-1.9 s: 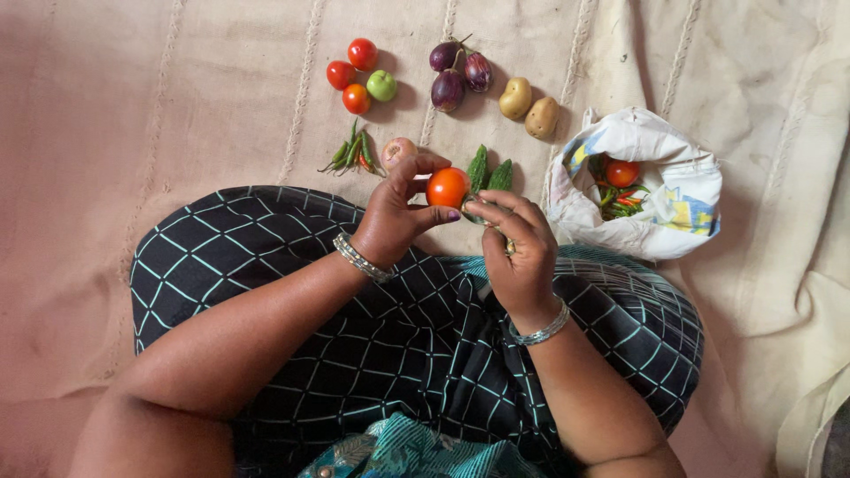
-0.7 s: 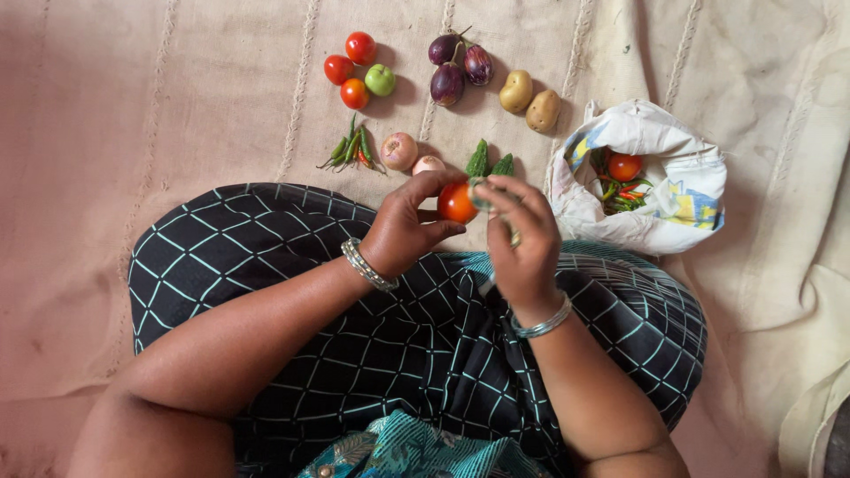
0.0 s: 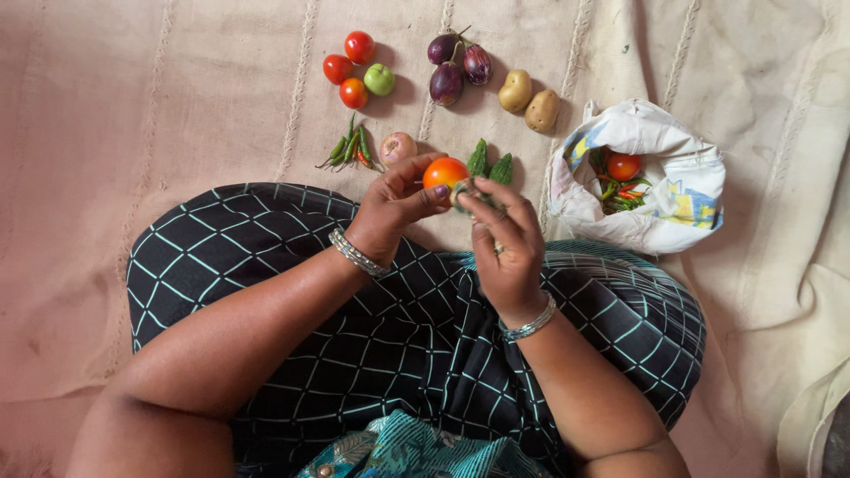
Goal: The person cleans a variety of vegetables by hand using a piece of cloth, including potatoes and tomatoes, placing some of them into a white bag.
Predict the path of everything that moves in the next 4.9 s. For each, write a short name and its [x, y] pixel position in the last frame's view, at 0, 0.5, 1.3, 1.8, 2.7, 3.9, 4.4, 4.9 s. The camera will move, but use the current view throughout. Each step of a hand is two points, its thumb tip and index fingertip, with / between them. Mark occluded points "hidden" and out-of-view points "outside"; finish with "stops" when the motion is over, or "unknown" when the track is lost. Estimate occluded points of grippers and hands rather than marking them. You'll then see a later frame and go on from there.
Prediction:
red-orange tomato: [445, 177] [437, 168] [436, 170] [454, 187] [460, 191] [460, 187] [453, 182] [465, 186]
small green checked cloth: [471, 202] [472, 220] [472, 216] [483, 225] [498, 212] [468, 213] [494, 210] [504, 205]
left hand: [441, 188]/[445, 159] [428, 176]/[434, 155] [425, 175]/[424, 169] [444, 189]/[445, 178] [459, 210]/[455, 170] [447, 188]/[467, 162] [440, 179]/[452, 155] [448, 182]/[460, 167]
right hand: [477, 216]/[464, 193] [467, 217]/[465, 186] [465, 218]/[465, 187] [484, 203]/[480, 174] [498, 202]/[495, 178] [477, 228]/[461, 224] [486, 211]/[487, 187] [495, 200]/[500, 176]

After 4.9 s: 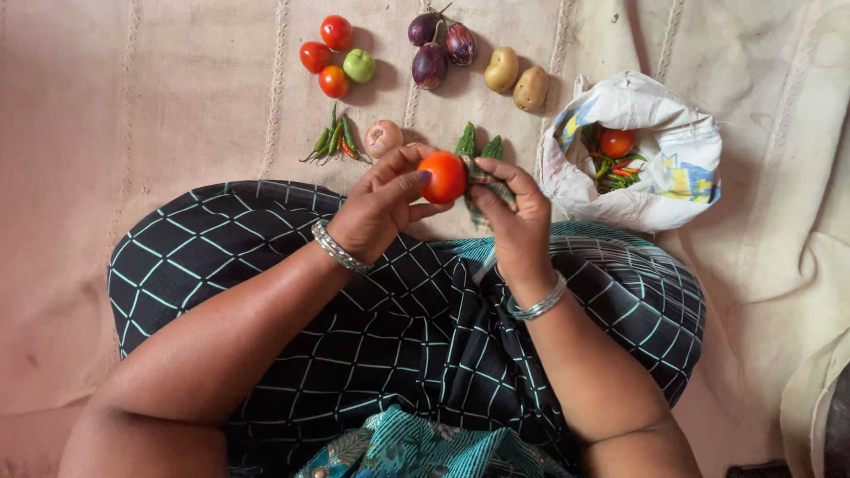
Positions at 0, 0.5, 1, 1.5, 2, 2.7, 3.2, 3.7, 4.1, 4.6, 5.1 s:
red-orange tomato: [442, 177] [438, 175] [439, 176] [434, 180] [445, 183] [450, 161] [473, 176] [475, 182] [455, 167] stops
small green checked cloth: [485, 194] [480, 195] [481, 196] [452, 204] [471, 204] [458, 208] [492, 214] [500, 208] [485, 209] [467, 232] outside
left hand: [423, 174]/[436, 157] [416, 166]/[432, 154] [433, 194]/[440, 154] [426, 194]/[442, 171] [440, 188]/[451, 170] [451, 171]/[450, 149] [468, 186]/[471, 154] [480, 200]/[474, 164] [470, 187]/[466, 164] [459, 181]/[450, 150] [458, 182]/[450, 150]
right hand: [474, 190]/[478, 164] [469, 194]/[473, 170] [474, 196]/[479, 168] [462, 212]/[450, 193] [468, 207]/[473, 170] [464, 219]/[457, 191] [490, 219]/[493, 190] [496, 201]/[494, 174] [478, 206]/[500, 161] [482, 241]/[478, 226] outside

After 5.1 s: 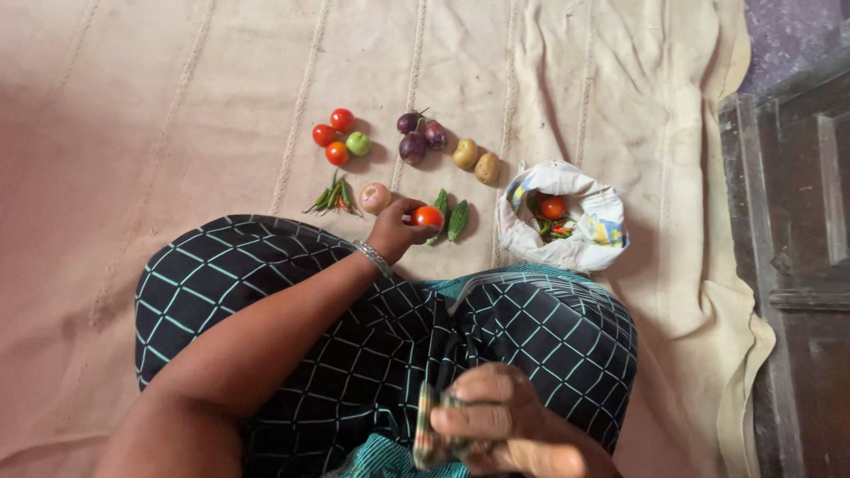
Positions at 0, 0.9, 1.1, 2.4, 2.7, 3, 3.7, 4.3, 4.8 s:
red-orange tomato: [428, 219] [442, 233] [448, 239] [434, 233] [430, 234] [431, 235] [427, 233] stops
small green checked cloth: [433, 428] [454, 240] [471, 247] [457, 249] [453, 248] [452, 252] [451, 249] stops
left hand: [435, 230]/[427, 209] [451, 249]/[448, 205] [448, 257]/[453, 205] [440, 252]/[435, 209] [427, 243]/[437, 216] [432, 251]/[435, 212] [433, 254]/[432, 216] [432, 252]/[434, 219] [429, 244]/[427, 214]
right hand: [456, 451]/[515, 442] [464, 250]/[461, 229] [469, 246]/[469, 225] [454, 243]/[453, 223] [449, 246]/[445, 230] [452, 247]/[446, 230] [449, 246]/[445, 228] [449, 245]/[445, 227] [444, 248]/[438, 230]

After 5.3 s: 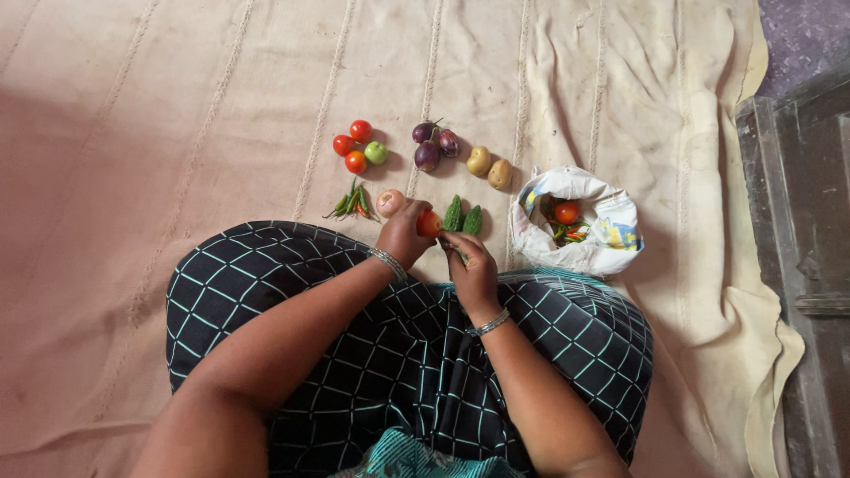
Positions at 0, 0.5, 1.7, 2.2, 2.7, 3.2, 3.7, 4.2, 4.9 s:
right hand: [450, 249]/[445, 231] [451, 248]/[445, 230] [452, 249]/[459, 215] [453, 247]/[480, 208] [446, 256]/[482, 227] [453, 266]/[497, 234] [449, 252]/[442, 231] stops

